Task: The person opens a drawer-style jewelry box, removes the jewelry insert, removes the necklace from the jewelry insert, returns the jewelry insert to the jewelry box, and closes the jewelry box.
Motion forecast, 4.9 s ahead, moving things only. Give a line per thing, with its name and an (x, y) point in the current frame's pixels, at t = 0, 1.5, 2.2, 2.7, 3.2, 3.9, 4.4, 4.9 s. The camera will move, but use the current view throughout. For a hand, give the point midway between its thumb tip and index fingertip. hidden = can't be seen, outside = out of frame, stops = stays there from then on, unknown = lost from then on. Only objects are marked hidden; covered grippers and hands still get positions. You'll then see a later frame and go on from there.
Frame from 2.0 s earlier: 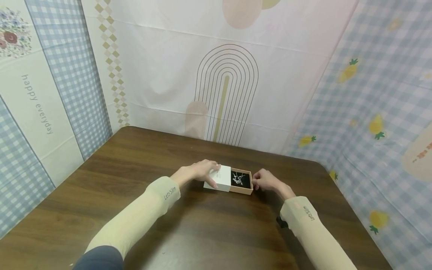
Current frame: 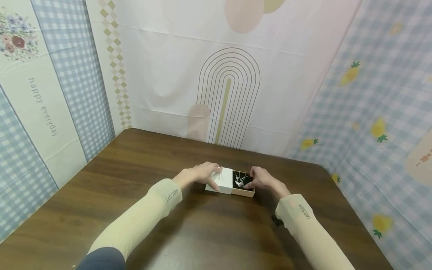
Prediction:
black jewelry insert: (242, 181) (243, 181) (244, 180) (245, 180) (247, 179) (250, 177) (253, 176) (256, 175)
silver pendant necklace: (240, 181) (240, 180) (241, 179) (244, 179) (246, 178) (248, 175) (251, 174) (254, 173)
right hand: (249, 182) (249, 174) (250, 173) (252, 173) (254, 172) (256, 170) (259, 169) (262, 168)

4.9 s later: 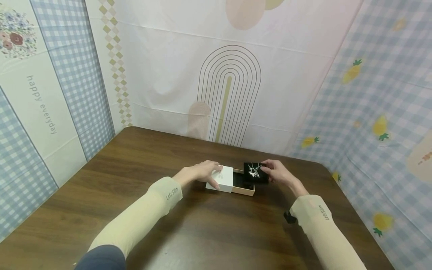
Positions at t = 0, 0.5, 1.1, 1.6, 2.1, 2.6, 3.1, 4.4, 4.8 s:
black jewelry insert: (256, 173) (259, 173) (262, 173) (265, 174) (267, 174) (269, 174) (271, 174) stops
silver pendant necklace: (254, 172) (257, 172) (261, 172) (263, 172) (265, 172) (268, 172) (270, 172) stops
right hand: (262, 167) (265, 166) (269, 166) (271, 167) (273, 167) (275, 166) (277, 166) stops

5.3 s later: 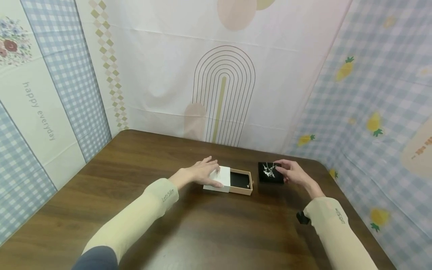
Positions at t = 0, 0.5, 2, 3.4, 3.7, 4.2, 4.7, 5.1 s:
left hand: (222, 179) (237, 167) (258, 164) (262, 164) (261, 165) (262, 166) (263, 167) (264, 168)

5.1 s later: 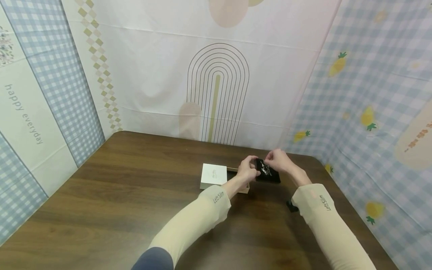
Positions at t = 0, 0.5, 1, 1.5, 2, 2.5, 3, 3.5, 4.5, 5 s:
black jewelry insert: (267, 170) (267, 173) (267, 174) (269, 174) (267, 174) (267, 174) (267, 175) (268, 177) stops
right hand: (267, 162) (267, 162) (268, 161) (268, 160) (266, 159) (268, 161) (268, 159) (268, 157) (270, 154) (274, 152)

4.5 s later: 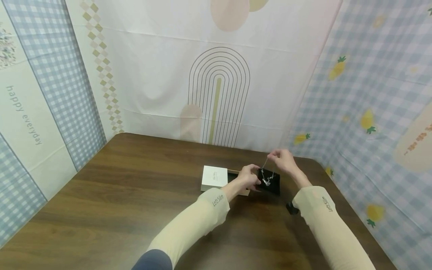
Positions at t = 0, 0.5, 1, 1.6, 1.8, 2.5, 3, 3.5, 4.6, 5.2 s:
silver pendant necklace: (267, 178) (267, 178) (269, 178) (270, 177) (270, 176) (273, 174) (274, 172) (275, 170) (277, 162) (281, 165)
right hand: (271, 157) (274, 155) (278, 151) (281, 146) (282, 144) (285, 141) (287, 139) (289, 137) (293, 135) (296, 138)

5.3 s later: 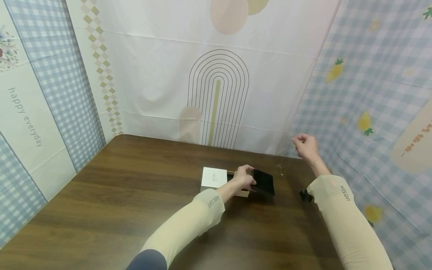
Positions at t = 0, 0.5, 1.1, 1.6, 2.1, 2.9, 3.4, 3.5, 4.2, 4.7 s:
silver pendant necklace: (280, 167) (280, 169) (279, 171) (279, 174) (280, 175) (281, 176) stops
right hand: (295, 140) (295, 142) (295, 145) (295, 148) (295, 151) (297, 156) (296, 158) (296, 159) (293, 162) (292, 164)

